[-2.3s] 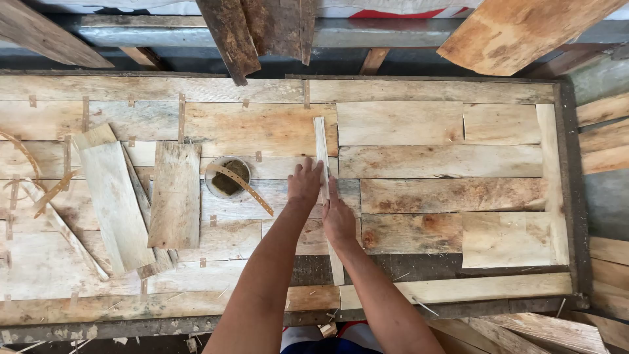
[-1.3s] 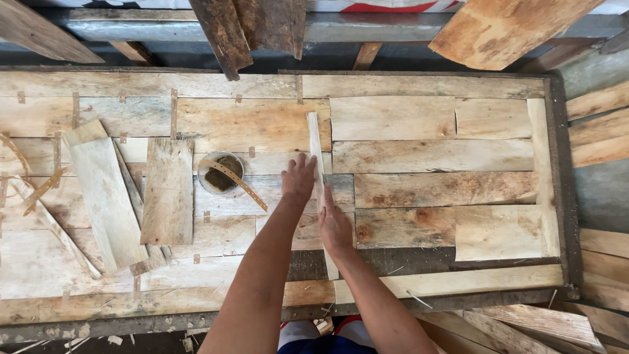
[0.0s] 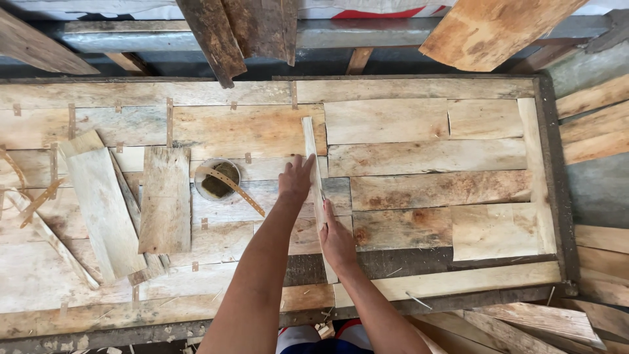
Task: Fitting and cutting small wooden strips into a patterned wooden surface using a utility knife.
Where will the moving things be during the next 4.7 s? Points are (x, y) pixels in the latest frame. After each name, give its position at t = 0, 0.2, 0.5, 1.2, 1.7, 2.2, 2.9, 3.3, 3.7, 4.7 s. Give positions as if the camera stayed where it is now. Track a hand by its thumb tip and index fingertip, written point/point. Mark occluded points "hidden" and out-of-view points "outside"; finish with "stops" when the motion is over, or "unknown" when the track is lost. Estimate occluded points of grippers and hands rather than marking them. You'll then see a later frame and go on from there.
red utility knife: (325, 205) (327, 211) (330, 194) (321, 171) (319, 173) (319, 182) (322, 197) (322, 205) (324, 209) (320, 190)
narrow pale wood strip: (318, 200) (318, 202) (319, 203) (319, 202) (319, 201) (318, 202) (318, 202) (317, 202) (317, 202) (313, 181)
right hand: (323, 227)/(330, 199) (324, 227)/(332, 201) (327, 210)/(338, 185) (319, 185)/(326, 159) (319, 192)/(325, 167) (318, 199)/(326, 174) (319, 214)/(328, 188) (320, 225)/(328, 197) (321, 228)/(330, 200) (316, 209)/(325, 182)

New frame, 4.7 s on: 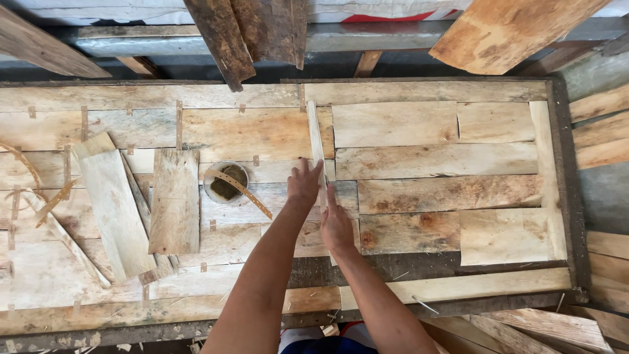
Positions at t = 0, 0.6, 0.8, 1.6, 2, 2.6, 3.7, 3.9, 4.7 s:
red utility knife: (328, 193) (330, 198) (330, 202) (336, 216) (332, 192) (330, 195) (332, 215) (332, 216) (336, 237)
narrow pale wood strip: (321, 183) (322, 181) (322, 182) (324, 181) (322, 159) stops
right hand: (325, 211)/(334, 184) (326, 215)/(335, 189) (327, 220)/(335, 194) (332, 235)/(342, 208) (329, 210)/(337, 186) (326, 213)/(336, 187) (329, 232)/(337, 205) (330, 237)/(337, 209) (331, 257)/(340, 228)

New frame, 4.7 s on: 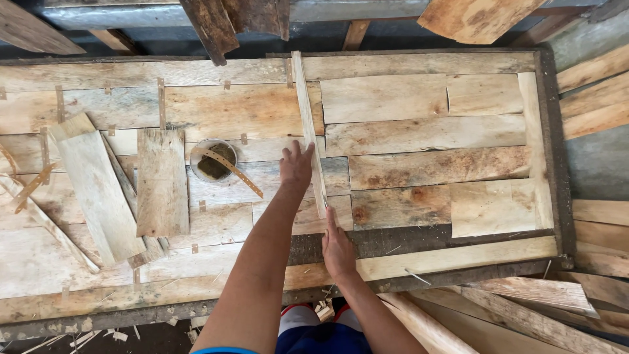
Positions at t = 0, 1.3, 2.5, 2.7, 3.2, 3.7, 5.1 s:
red utility knife: (328, 215) (329, 167) (353, 194) (365, 185) (358, 185) (356, 193) (441, 232)
narrow pale wood strip: (310, 136) (311, 133) (317, 155) (335, 164) (335, 202) (331, 207) (386, 219)
thin wood sliver: hidden hidden (332, 179) (339, 199) (343, 232) (354, 254) (351, 294)
left hand: (305, 166)/(312, 143) (309, 167)/(306, 164) (318, 183)/(321, 183) (325, 194)/(328, 196) (338, 190)/(337, 191) (330, 191)/(329, 193) (402, 213)/(398, 208)
right hand: (324, 235)/(332, 206) (320, 179)/(329, 176) (337, 202)/(341, 200) (345, 189)/(347, 186) (339, 196)/(341, 200) (337, 206)/(339, 210) (420, 239)/(419, 235)

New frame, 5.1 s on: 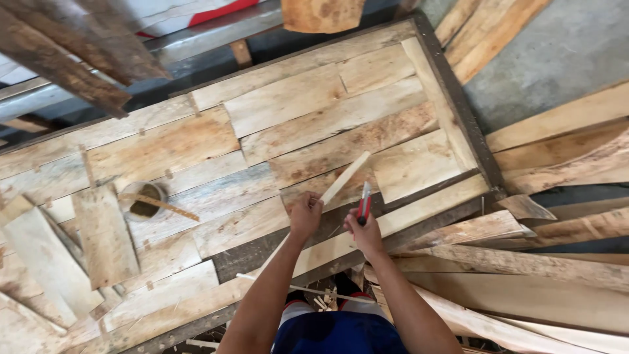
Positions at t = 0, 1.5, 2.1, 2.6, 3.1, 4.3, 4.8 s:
red utility knife: (364, 205) (438, 182) (446, 187) (452, 188) (456, 187) (446, 182) (443, 181)
narrow pale wood strip: (310, 211) (380, 205) (380, 211) (388, 202) (396, 199) (407, 196) (409, 194)
left hand: (321, 201)/(318, 198) (362, 220)/(359, 210) (371, 224)/(368, 213) (383, 212)/(381, 202) (390, 208)/(390, 198) (399, 204)/(400, 194) (382, 214)/(377, 202)
right hand: (346, 218)/(348, 214) (423, 189)/(427, 190) (429, 189)/(433, 189) (435, 188)/(436, 189) (441, 187)/(441, 187) (434, 189)/(438, 188) (431, 187)/(436, 189)

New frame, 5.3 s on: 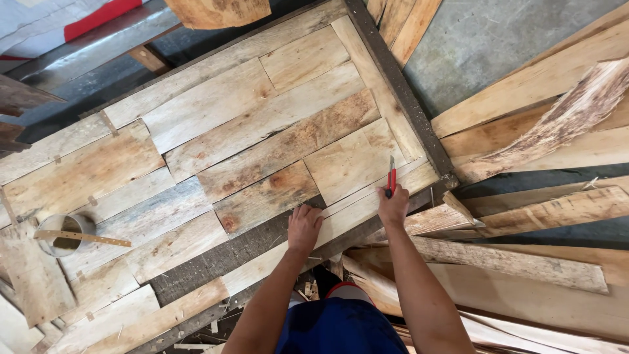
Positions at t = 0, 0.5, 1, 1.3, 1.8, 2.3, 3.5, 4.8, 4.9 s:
red utility knife: (391, 179) (391, 179) (389, 178) (393, 177) (405, 171) (415, 166) (420, 157) (419, 165) (417, 166)
left hand: (322, 219)/(320, 212) (321, 222)/(319, 210) (326, 229)/(327, 216) (325, 230)/(327, 216) (325, 230)/(327, 216) (326, 228)/(328, 214) (341, 193)/(341, 172) (369, 191)/(377, 171) (379, 190)/(381, 169)
right hand: (377, 188)/(386, 190) (377, 188)/(386, 192) (376, 188)/(385, 191) (379, 183)/(389, 191) (388, 175)/(393, 185) (395, 170)/(405, 181) (399, 163)/(413, 167) (419, 170)/(425, 159) (417, 170)/(424, 160)

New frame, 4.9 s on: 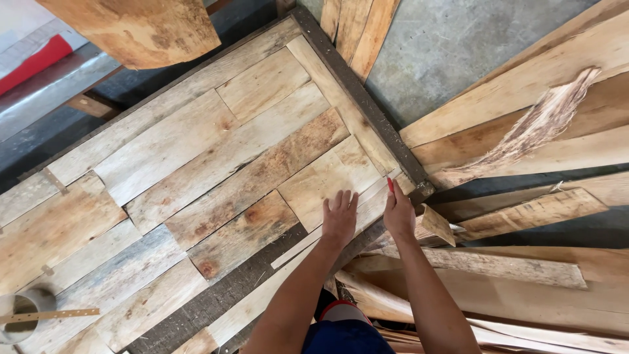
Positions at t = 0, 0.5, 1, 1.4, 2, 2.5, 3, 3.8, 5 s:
red utility knife: (390, 186) (390, 189) (373, 188) (368, 190) (369, 190) (369, 191) stops
left hand: (357, 215)/(355, 193) (354, 218)/(359, 195) (349, 216)/(359, 195) (341, 223)/(346, 206) (307, 250)/(305, 240) (305, 250)/(305, 241) (307, 253)/(304, 241) (301, 253)/(300, 244) (300, 254)/(306, 243)
right hand: (391, 191)/(396, 178) (389, 195)/(393, 182) (371, 199)/(379, 183) (365, 200)/(374, 185) (364, 202)/(375, 185) (364, 203)/(375, 187) stops

